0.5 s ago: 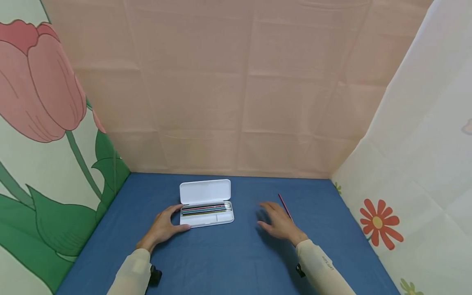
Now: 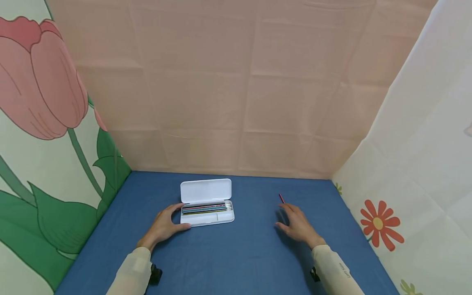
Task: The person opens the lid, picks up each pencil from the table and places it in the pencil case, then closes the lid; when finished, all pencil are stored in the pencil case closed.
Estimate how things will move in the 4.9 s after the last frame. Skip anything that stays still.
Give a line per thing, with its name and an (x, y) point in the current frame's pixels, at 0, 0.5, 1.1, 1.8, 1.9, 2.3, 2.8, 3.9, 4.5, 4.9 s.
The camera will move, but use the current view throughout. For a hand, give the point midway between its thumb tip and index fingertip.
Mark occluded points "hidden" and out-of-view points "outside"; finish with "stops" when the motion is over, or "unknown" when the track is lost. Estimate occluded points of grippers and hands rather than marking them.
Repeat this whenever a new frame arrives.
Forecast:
red pencil: (282, 200) (288, 212) (286, 212) (283, 212) (283, 212) (282, 213) (278, 210) (216, 205) (204, 211) (203, 212)
right hand: (275, 214) (282, 214) (284, 215) (284, 218) (284, 219) (283, 218) (279, 215) (225, 208) (211, 210) (209, 211)

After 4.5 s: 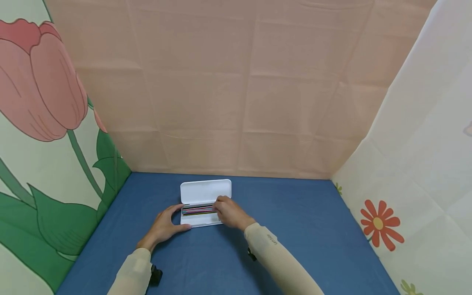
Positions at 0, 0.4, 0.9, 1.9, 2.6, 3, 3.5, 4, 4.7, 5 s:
right hand: (211, 210) (209, 211) (209, 211) (216, 202) (226, 187) (225, 182) (225, 182) (226, 185) (226, 200) (227, 207)

